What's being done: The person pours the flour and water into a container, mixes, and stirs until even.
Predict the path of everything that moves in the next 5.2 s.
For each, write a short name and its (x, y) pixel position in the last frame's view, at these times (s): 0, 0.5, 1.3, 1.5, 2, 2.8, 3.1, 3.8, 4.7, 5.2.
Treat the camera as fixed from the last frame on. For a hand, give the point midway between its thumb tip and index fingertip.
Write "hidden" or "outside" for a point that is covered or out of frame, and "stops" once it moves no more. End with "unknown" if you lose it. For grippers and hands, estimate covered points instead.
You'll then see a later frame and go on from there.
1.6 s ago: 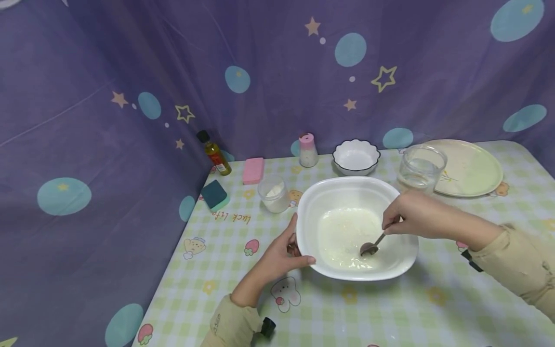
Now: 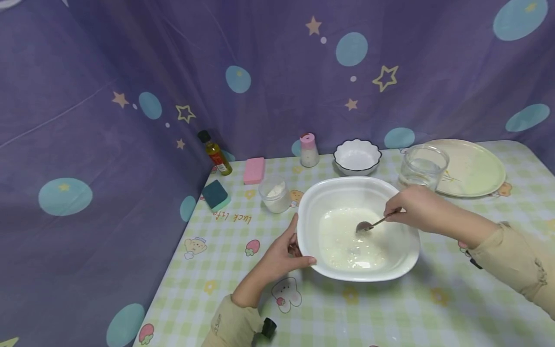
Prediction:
metal spoon: (376, 223) (383, 247) (342, 227) (348, 215) (378, 207) (382, 249) (358, 246) (343, 221) (369, 241) (344, 248)
right hand: (380, 222) (386, 240) (348, 225) (353, 214) (379, 210) (382, 242) (361, 241) (347, 221) (373, 235) (349, 242)

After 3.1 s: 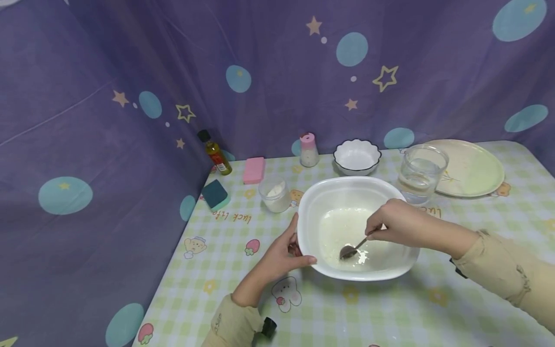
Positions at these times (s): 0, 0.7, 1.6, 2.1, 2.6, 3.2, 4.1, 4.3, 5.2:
metal spoon: (358, 246) (343, 220) (369, 240) (345, 248) (355, 235) (356, 242) (380, 223) (374, 223) (380, 235)
right hand: (361, 241) (348, 221) (373, 235) (349, 241) (357, 234) (359, 237) (381, 219) (377, 221) (384, 229)

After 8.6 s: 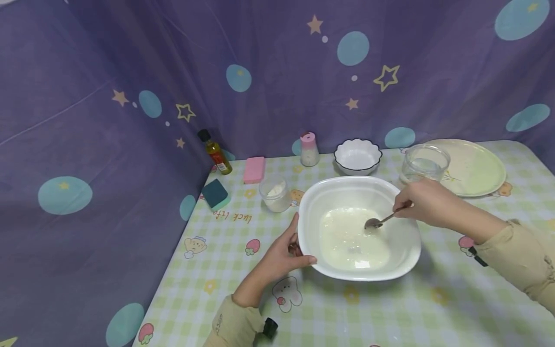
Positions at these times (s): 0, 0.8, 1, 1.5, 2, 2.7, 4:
metal spoon: (385, 219) (346, 219) (348, 212) (386, 211) (379, 237) (343, 220) (365, 229)
right hand: (388, 216) (353, 217) (354, 212) (388, 211) (384, 230) (351, 221) (374, 224)

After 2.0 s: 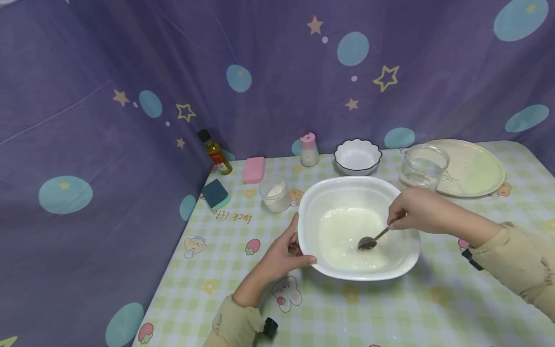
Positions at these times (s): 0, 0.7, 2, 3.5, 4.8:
metal spoon: (379, 236) (343, 220) (365, 228) (395, 231) (370, 207)
right hand: (384, 230) (351, 220) (374, 224) (398, 224) (375, 207)

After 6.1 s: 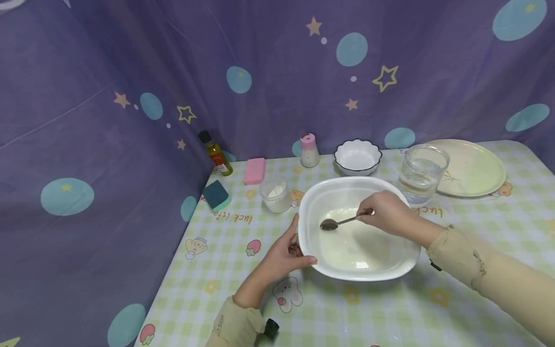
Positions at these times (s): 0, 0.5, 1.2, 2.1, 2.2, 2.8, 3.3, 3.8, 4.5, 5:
metal spoon: (344, 221) (363, 207) (369, 228) (365, 209) (373, 210) (375, 233) (362, 218) (392, 228) (349, 231) (368, 209)
right hand: (353, 220) (372, 211) (378, 228) (373, 212) (380, 212) (384, 227) (371, 220) (397, 223) (360, 226) (376, 211)

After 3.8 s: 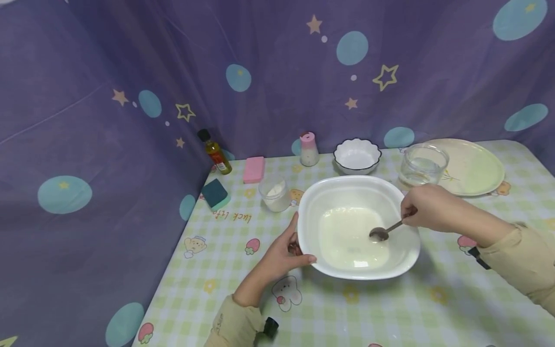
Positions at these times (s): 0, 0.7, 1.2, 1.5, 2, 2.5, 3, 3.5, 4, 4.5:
metal spoon: (392, 227) (349, 230) (368, 208) (387, 218) (367, 231) (361, 214) (369, 209) (378, 200) (393, 190) (436, 190)
right hand: (396, 222) (360, 225) (375, 211) (394, 216) (378, 228) (371, 216) (379, 210) (389, 202) (413, 192) (461, 195)

